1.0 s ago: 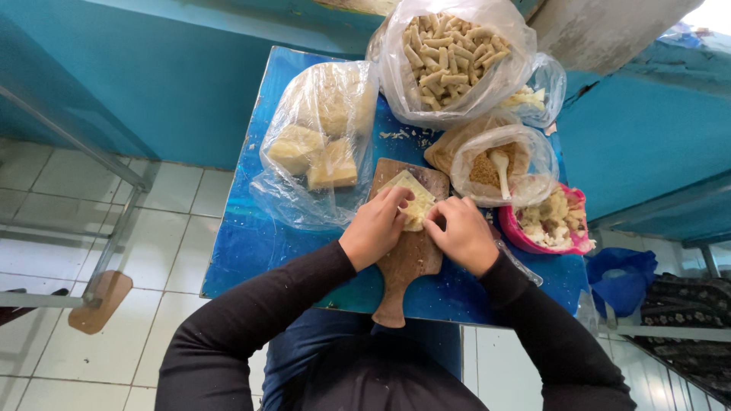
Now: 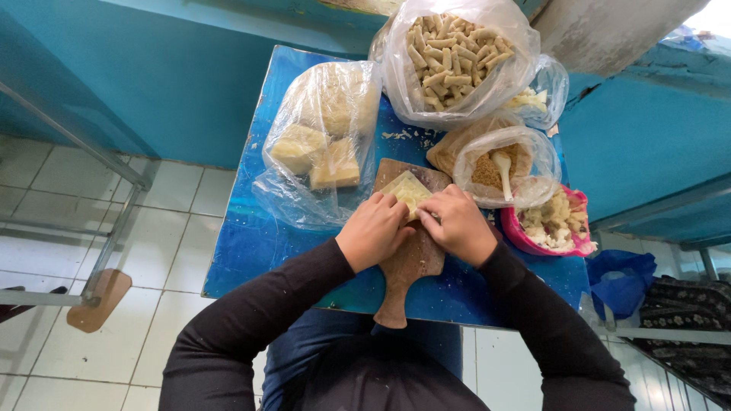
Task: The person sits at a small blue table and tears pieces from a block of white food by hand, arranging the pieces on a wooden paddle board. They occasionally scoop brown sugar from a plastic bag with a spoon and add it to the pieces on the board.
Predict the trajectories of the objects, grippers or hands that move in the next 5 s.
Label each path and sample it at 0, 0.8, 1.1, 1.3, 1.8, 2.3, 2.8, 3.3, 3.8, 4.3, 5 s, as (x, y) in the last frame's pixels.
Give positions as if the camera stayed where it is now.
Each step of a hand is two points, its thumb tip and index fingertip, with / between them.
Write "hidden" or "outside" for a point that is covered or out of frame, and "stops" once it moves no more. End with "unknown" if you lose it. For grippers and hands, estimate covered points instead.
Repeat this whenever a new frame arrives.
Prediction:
thin pale yellow pastry wrapper: (409, 196) (409, 195) (409, 194) (407, 191) (404, 189) (404, 189) (404, 187) (403, 186) (403, 183) (413, 168) hidden
left hand: (407, 227)/(399, 220) (404, 212)/(402, 209) (403, 210)/(396, 206) (397, 208)/(398, 204) (391, 212)/(396, 208) (400, 211)/(395, 208) (392, 207)/(395, 203) (387, 203)/(393, 200) (392, 198)/(394, 195) (395, 196)/(397, 180) (401, 202)/(397, 191)
right hand: (420, 216)/(419, 212) (418, 217)/(423, 208) (413, 209)/(425, 209) (420, 208)/(417, 203) (410, 209)/(410, 207) (410, 206)/(410, 204) (417, 206)/(410, 202) (414, 197)/(413, 195) (417, 199)/(409, 189) (423, 174)/(417, 160) (501, 179)/(517, 175)

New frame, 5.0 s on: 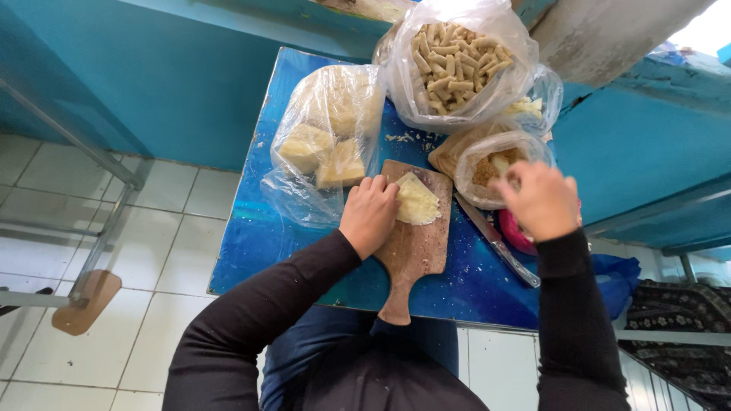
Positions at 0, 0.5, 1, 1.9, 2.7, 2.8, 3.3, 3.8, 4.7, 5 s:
white plastic spoon: (501, 168) (496, 171) (492, 170) (525, 160) (419, 204) (430, 201) (511, 163) (510, 174) stops
left hand: (397, 205)/(394, 194) (390, 205)/(386, 195) (386, 205)/(383, 194) (390, 210)/(380, 206) (390, 210)/(387, 198) (387, 209)/(387, 197) (386, 208)/(385, 198) (386, 209)/(385, 199) (389, 206)/(389, 195) (396, 207)/(399, 199)
right hand: (494, 184)/(510, 180) (499, 193)/(496, 177) (490, 196)/(477, 187) (551, 151)/(538, 152) (440, 221)/(430, 208) (449, 216)/(442, 207) (515, 155)/(511, 153) (539, 169)/(528, 169) (517, 179)/(515, 178) (470, 191)/(521, 159)

